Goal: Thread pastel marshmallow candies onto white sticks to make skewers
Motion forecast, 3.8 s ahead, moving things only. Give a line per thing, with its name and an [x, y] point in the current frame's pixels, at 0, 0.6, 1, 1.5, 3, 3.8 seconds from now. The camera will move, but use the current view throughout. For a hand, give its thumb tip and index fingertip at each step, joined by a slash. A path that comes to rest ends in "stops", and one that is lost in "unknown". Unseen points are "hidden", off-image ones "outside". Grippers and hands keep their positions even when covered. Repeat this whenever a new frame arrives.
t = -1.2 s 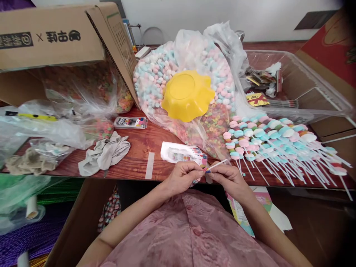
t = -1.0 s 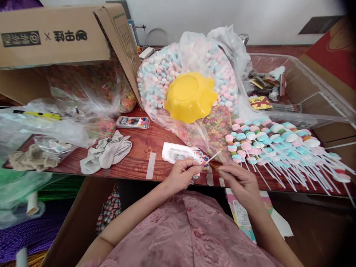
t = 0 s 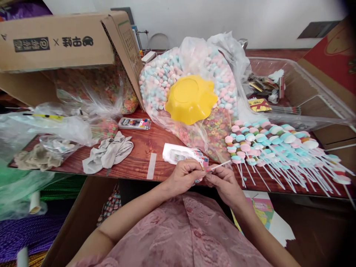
wrapped marshmallow skewer: [200, 178] [189, 205] [190, 206] [208, 167] [160, 195] hidden
gold twist tie: [202, 168] hidden hidden hidden [166, 199] hidden
left hand: [208, 174]/[203, 181] [199, 210]/[198, 207] [198, 214]/[200, 209] [207, 195]/[207, 198] [157, 194]/[159, 201] [188, 162]/[192, 162]
right hand: [205, 175]/[206, 178] [209, 208]/[197, 207] [204, 206]/[201, 208] [214, 161]/[215, 170] [167, 192]/[171, 195] [262, 177]/[255, 174]

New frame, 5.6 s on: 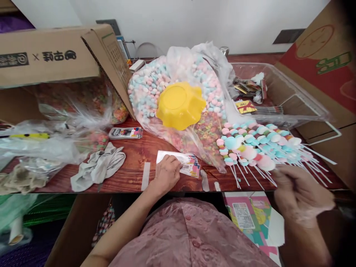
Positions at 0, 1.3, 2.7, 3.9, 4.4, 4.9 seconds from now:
pastel marshmallow skewer: [259, 159] [217, 170] [210, 171] [201, 176] [192, 171] [193, 174]
printed clear candy wrapper: [182, 167] [183, 170] [183, 174] [184, 177] [182, 175] [183, 181]
left hand: [180, 165]/[181, 168] [180, 167]/[178, 172] [179, 170]/[184, 172] [184, 175]/[185, 172] [191, 180]/[186, 172] [189, 191]/[196, 168]
right hand: [272, 177]/[271, 176] [236, 183]/[235, 183] [230, 182]/[228, 184] [224, 181]/[218, 183] [219, 176]/[210, 175] [220, 168]/[212, 169]

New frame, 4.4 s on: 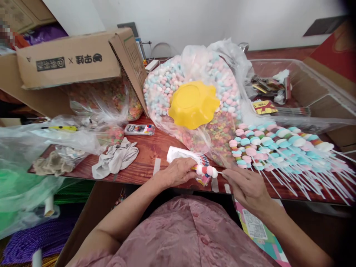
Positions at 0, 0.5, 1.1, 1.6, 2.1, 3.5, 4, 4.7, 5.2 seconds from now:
pastel marshmallow skewer: [202, 170] [203, 172] [205, 180] [204, 179] [204, 187] [205, 179] [204, 184] [201, 185] [199, 184]
printed clear candy wrapper: [192, 173] [193, 178] [196, 183] [194, 182] [196, 193] [193, 178] [195, 187] [198, 187] [194, 184]
left hand: [201, 178]/[196, 171] [198, 188]/[207, 167] [208, 197]/[210, 167] [197, 195]/[199, 168] [203, 218]/[198, 200] [203, 186]/[194, 180] [202, 200]/[200, 193] [208, 203]/[205, 192] [201, 197]/[197, 190]
right hand: [230, 177]/[221, 176] [232, 169]/[223, 170] [233, 180]/[226, 185] [232, 177]/[226, 183] [232, 179]/[224, 184] [241, 181]/[236, 190] [233, 176]/[229, 183] [222, 182]/[219, 188] [223, 181]/[217, 187]

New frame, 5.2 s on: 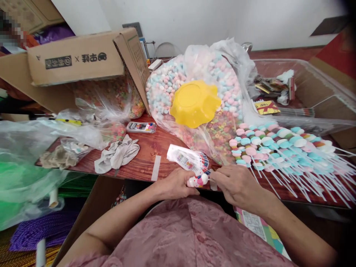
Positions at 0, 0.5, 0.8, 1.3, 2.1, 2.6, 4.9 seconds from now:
pastel marshmallow skewer: [197, 181] [193, 178] [192, 180] [193, 181] [196, 177] [189, 170] hidden
printed clear candy wrapper: [192, 182] [190, 178] [190, 180] [193, 182] [194, 179] [188, 171] hidden
left hand: [199, 194]/[195, 187] [193, 180]/[189, 180] [196, 184]/[190, 182] [204, 192]/[196, 184] [205, 168]/[202, 170] [195, 157]/[194, 162] unknown
right hand: [220, 179]/[215, 185] [221, 179]/[216, 185] [209, 179]/[206, 185] [203, 181]/[202, 190] [211, 164]/[203, 160] [194, 171]/[197, 169] unknown

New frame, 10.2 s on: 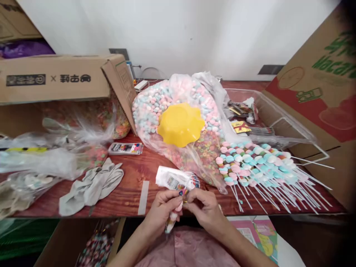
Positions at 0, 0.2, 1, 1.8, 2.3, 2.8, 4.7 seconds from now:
pastel marshmallow skewer: [176, 211] [179, 207] [179, 200] [179, 203] [180, 226] [183, 238] hidden
printed clear candy wrapper: [175, 214] [178, 209] [178, 203] [178, 206] [176, 228] [178, 239] hidden
gold twist tie: [186, 195] [188, 200] hidden [182, 192] [190, 212] [194, 242] hidden
left hand: [185, 197]/[183, 205] [184, 195]/[185, 202] [186, 192]/[184, 200] [185, 199]/[179, 212] [191, 221]/[186, 227] [190, 237]/[192, 237] [184, 185]/[187, 171]
right hand: [186, 203]/[190, 209] [192, 205]/[194, 205] [192, 196]/[181, 195] [188, 203]/[190, 207] [198, 219]/[193, 224] [204, 241]/[190, 241] unknown

